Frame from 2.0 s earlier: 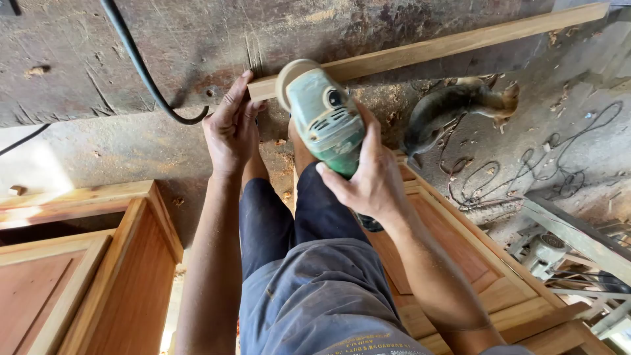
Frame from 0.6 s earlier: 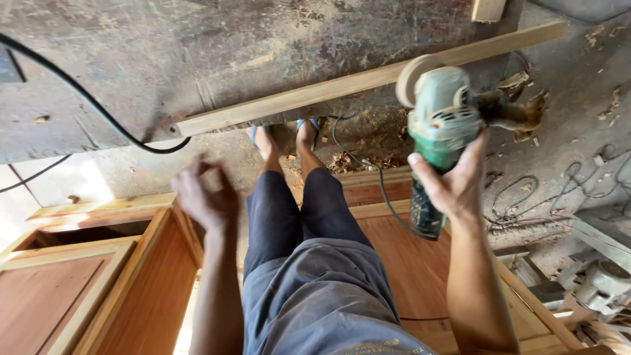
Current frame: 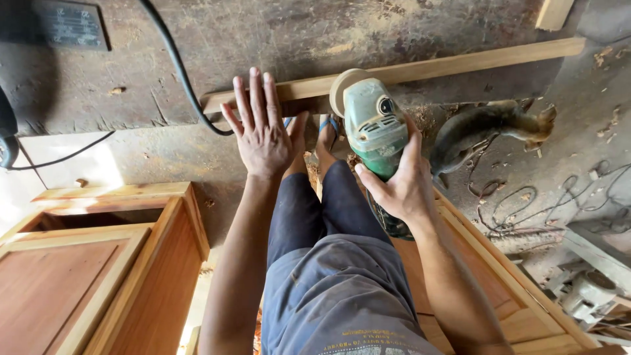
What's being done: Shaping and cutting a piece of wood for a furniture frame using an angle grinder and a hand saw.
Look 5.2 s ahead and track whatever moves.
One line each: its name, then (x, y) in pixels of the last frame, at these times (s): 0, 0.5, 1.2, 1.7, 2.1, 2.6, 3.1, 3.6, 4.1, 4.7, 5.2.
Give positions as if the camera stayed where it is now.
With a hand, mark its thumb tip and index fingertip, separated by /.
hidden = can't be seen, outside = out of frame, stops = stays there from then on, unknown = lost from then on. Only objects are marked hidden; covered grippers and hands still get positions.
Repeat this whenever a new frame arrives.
green angle grinder: (380, 150) (368, 145) (479, 125) (542, 114) (564, 114) (479, 123) (435, 122) (504, 115) (507, 111) (585, 100) outside
long thin wooden strip: (394, 74) (383, 75) (381, 77) (386, 77) (396, 76) (388, 75) (369, 78) (384, 76) (389, 76) (397, 79) (402, 78)
left hand: (305, 111)/(265, 75) (305, 115)/(269, 74) (291, 124)/(264, 84) (284, 125)/(260, 84) (349, 126)/(308, 76) (360, 109)/(327, 63) (363, 111)/(328, 64) (360, 113)/(327, 64) (353, 114)/(326, 69) (347, 121)/(327, 74) (341, 120)/(327, 73)
right hand: (360, 167)/(404, 112) (349, 159)/(387, 102) (454, 136)/(504, 83) (517, 122)/(570, 79) (539, 123)/(594, 80) (458, 137)/(506, 82) (417, 141)/(465, 82) (481, 128)/(535, 77) (496, 126)/(538, 82) (556, 116)/(621, 65) (605, 104)/outside

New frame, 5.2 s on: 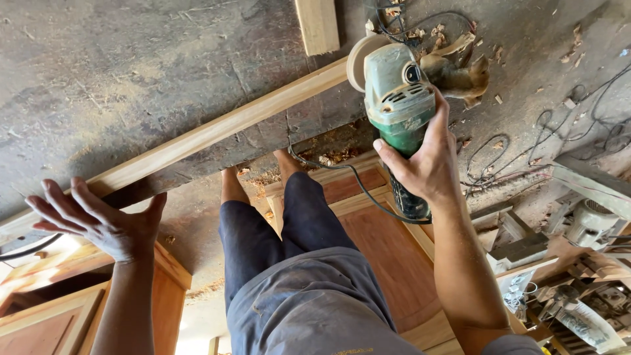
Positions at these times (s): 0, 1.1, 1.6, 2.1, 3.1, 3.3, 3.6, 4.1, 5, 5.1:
green angle grinder: (402, 126) (407, 122) (416, 120) (401, 131) (298, 175) (342, 156) (409, 135) (293, 221) (102, 274) (90, 278)
long thin wooden strip: (209, 133) (206, 133) (207, 132) (202, 136) (194, 140) (193, 140) (196, 137) (200, 145) (168, 144) (163, 145)
left hand: (153, 199)/(76, 182) (157, 197)/(74, 181) (158, 197)/(72, 181) (160, 195)/(77, 181) (159, 194)/(78, 182) (160, 194)/(78, 182) (144, 196)/(61, 180) (109, 187)/(61, 164) (21, 229)/outside (21, 229)/outside
right hand: (378, 142)/(426, 82) (382, 141)/(434, 80) (392, 139)/(444, 84) (378, 146)/(428, 91) (289, 193)/(319, 135) (323, 173)/(360, 115) (385, 150)/(436, 100) (273, 231)/(307, 180) (95, 286)/(95, 235) (84, 288)/(80, 238)

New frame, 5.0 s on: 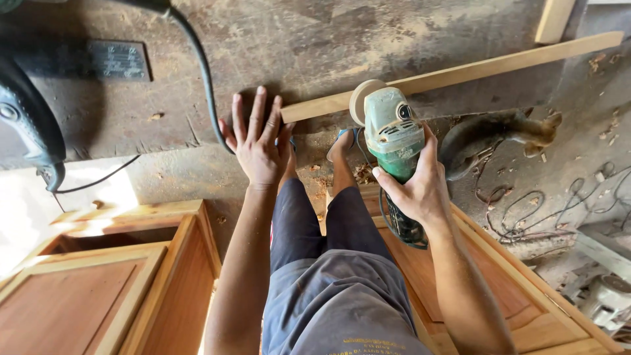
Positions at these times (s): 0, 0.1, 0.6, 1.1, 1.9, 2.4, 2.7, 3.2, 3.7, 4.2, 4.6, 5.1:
green angle grinder: (396, 158) (386, 159) (356, 160) (324, 163) (323, 163) (347, 157) (381, 149) (445, 135) (460, 137) (405, 143) (466, 130) (524, 116)
long thin wooden strip: (449, 76) (447, 75) (420, 83) (406, 85) (409, 86) (412, 83) (421, 80) (446, 73) (431, 76) stops
left hand: (292, 120)/(278, 96) (290, 121)/(280, 98) (283, 123)/(276, 98) (283, 123)/(277, 97) (282, 124)/(277, 97) (279, 118)/(277, 97) (280, 117)/(277, 97) (281, 116)/(278, 97) (302, 134)/(268, 112) (339, 134)/(308, 104) (338, 134)/(307, 104) (334, 133)/(307, 104)
right hand: (378, 170)/(415, 120) (368, 170)/(405, 119) (338, 173)/(369, 120) (311, 179)/(335, 122) (310, 180)/(334, 122) (331, 173)/(360, 118) (362, 166)/(396, 111) (422, 148)/(464, 103) (436, 149)/(477, 100) (391, 159)/(430, 102) (445, 144)/(490, 91) (500, 130)/(550, 79)

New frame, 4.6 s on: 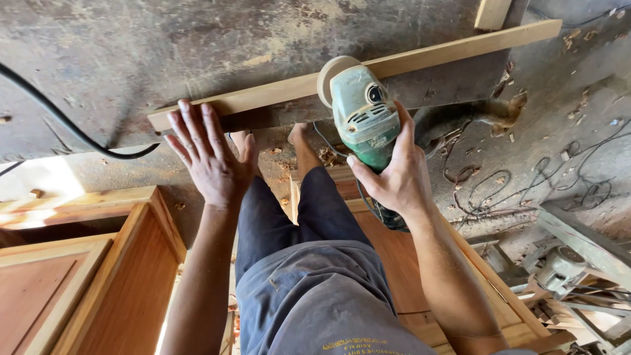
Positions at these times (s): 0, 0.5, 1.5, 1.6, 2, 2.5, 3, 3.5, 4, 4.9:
green angle grinder: (372, 143) (441, 124) (515, 129) (491, 136) (425, 126) (461, 115) (519, 104) (558, 97) (505, 101) (562, 113)
long thin wooden strip: (355, 71) (360, 73) (342, 73) (317, 77) (311, 73) (311, 73) (332, 72) (337, 72) (331, 74) (361, 70)
left hand: (251, 136)/(203, 105) (249, 135)/(201, 105) (216, 114)/(207, 95) (209, 123)/(171, 87) (335, 111)/(294, 60) (336, 115)/(295, 61) (336, 116)/(296, 62) (336, 115)/(292, 64) (339, 115)/(296, 63) (333, 83)/(338, 57)
right hand: (351, 157)/(397, 98) (416, 139)/(468, 83) (489, 141)/(538, 92) (464, 148)/(520, 103) (402, 142)/(451, 82) (437, 131)/(490, 73) (492, 117)/(551, 64) (531, 105)/(596, 64) (483, 120)/(542, 69) (536, 118)/(598, 86)

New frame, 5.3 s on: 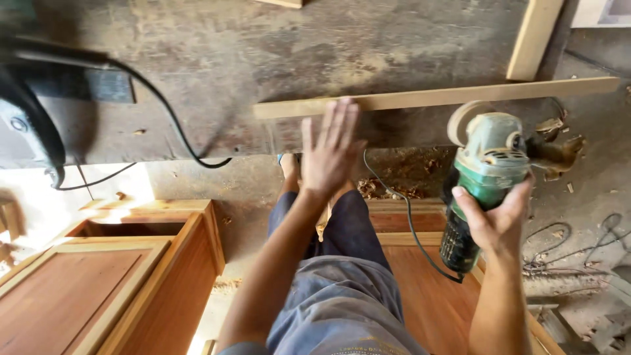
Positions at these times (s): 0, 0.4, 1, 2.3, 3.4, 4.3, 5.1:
green angle grinder: (483, 183) (345, 172) (297, 168) (349, 154) (546, 177) (490, 216) (475, 236)
long thin wooden strip: (434, 98) (419, 94) (407, 98) (419, 95) (442, 101) (443, 118) (443, 118)
left hand: (364, 143)/(351, 105) (261, 129)/(252, 111) (266, 126)/(261, 106) (268, 122)/(263, 105) (282, 128)/(272, 114) (306, 164)/(283, 143) (394, 295)/(425, 246)
right hand: (462, 190)/(514, 159) (326, 185)/(365, 141) (281, 182)/(312, 134) (330, 167)/(368, 121) (524, 179)/(576, 152) (476, 220)/(500, 195) (475, 232)/(473, 219)

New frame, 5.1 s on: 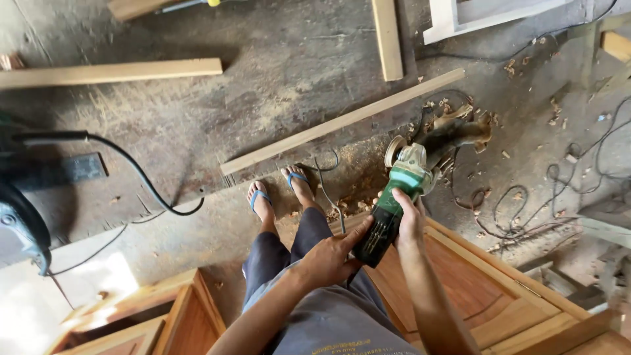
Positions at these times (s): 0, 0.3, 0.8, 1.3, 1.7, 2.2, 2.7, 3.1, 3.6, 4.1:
green angle grinder: (399, 194) (414, 187) (457, 180) (413, 115) (293, 102) (303, 90) hidden hidden hidden hidden
long thin wooden strip: (343, 121) (343, 121) (340, 120) (165, 200) outside outside outside outside outside outside
left hand: (358, 263)/(366, 215) (407, 253)/(380, 212) (320, 141)/(307, 118) (202, 316)/(172, 320) outside outside outside outside outside outside
right hand: (396, 190)/(395, 183) (418, 192)/(410, 183) (461, 181)/(439, 168) (399, 137)/(413, 102) (292, 126)/(306, 92) (303, 116)/(329, 82) unknown

